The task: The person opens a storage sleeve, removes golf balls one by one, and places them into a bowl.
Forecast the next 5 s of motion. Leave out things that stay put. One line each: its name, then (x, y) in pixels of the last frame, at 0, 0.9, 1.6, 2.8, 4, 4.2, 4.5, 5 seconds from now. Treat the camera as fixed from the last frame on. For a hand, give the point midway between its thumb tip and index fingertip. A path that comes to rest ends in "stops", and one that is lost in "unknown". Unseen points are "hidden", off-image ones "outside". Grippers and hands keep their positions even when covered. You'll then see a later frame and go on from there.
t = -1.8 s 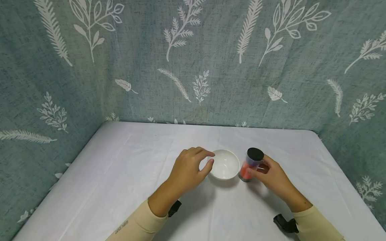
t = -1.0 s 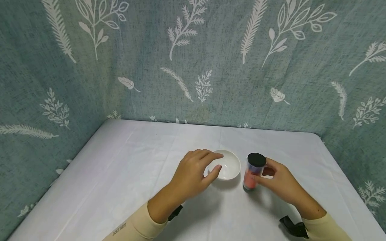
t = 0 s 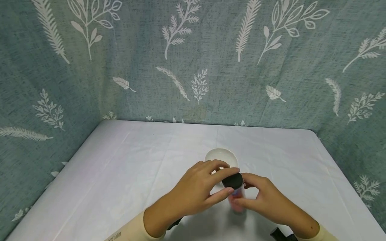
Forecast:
black round tube cap: (233, 180) (228, 187) (228, 188) (227, 185) (227, 183) (228, 181) (226, 180) (225, 179)
blue golf ball: (236, 191) (234, 196) (236, 195) (237, 191) (237, 189) (237, 188) (236, 185) (235, 184)
orange golf ball: (236, 199) (239, 201) (242, 199) (242, 195) stops
left hand: (231, 180) (230, 188) (230, 190) (229, 188) (229, 185) (229, 184) (228, 181) (225, 178)

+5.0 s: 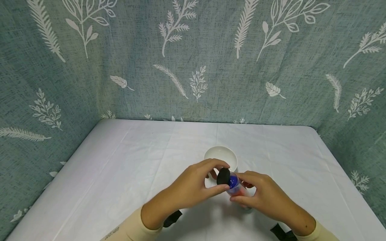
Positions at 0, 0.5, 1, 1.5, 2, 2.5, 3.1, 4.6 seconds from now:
clear plastic golf ball tube: (240, 192) (240, 192) (240, 191) (241, 188) (243, 186) stops
black round tube cap: (223, 177) (222, 176) (221, 175) (220, 176) (220, 177) (214, 185) (212, 198) (208, 202)
blue golf ball: (233, 182) (233, 181) (233, 181) (235, 179) (237, 177) stops
orange golf ball: (241, 191) (240, 191) (241, 190) (242, 188) (244, 186) stops
orange golf ball: hidden hidden (245, 204) (247, 202) (249, 200) stops
left hand: (224, 177) (221, 176) (220, 175) (219, 177) (219, 178) (212, 186) (209, 199) (202, 202)
right hand: (223, 188) (223, 187) (224, 186) (226, 184) (228, 182) stops

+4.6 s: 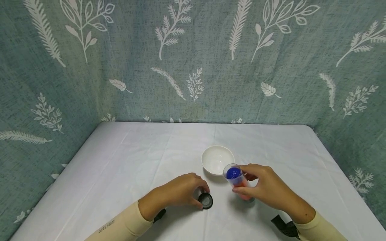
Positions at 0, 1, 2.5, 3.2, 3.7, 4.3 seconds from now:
clear plastic golf ball tube: (239, 183) (239, 181) (242, 171) (246, 171) stops
blue golf ball: (234, 175) (235, 173) (232, 166) stops
orange golf ball: (241, 184) (240, 184) (244, 173) (246, 172) (247, 171) (250, 171)
orange golf ball: (245, 196) (244, 195) (252, 178) (255, 177) (257, 175) hidden
left hand: (200, 200) (215, 160) (221, 162) (222, 166) stops
right hand: (226, 180) (227, 177) (226, 168) (228, 168) (231, 168) (232, 171)

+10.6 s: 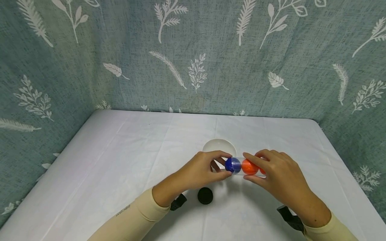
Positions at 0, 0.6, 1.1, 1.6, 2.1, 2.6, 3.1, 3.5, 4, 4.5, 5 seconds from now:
blue golf ball: (233, 165) (230, 166) (229, 164) (228, 161) (227, 160) (223, 156) (220, 153) (222, 152) (225, 154) (226, 157) (224, 158)
left hand: (227, 166) (227, 167) (226, 165) (225, 163) (224, 161) (219, 157) (216, 154) (218, 152) (220, 154) (221, 157) (221, 158)

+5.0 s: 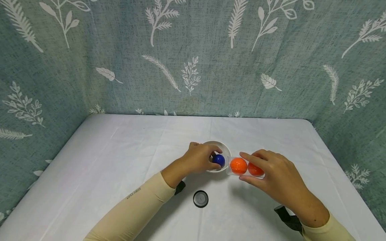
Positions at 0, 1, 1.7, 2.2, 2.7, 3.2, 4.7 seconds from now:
orange golf ball: (239, 165) (237, 166) (235, 168) (235, 167) (232, 169) (231, 168) (229, 168)
orange golf ball: (256, 168) (254, 169) (251, 170) (252, 170) (249, 171) stops
left hand: (216, 160) (219, 161) (220, 166) stops

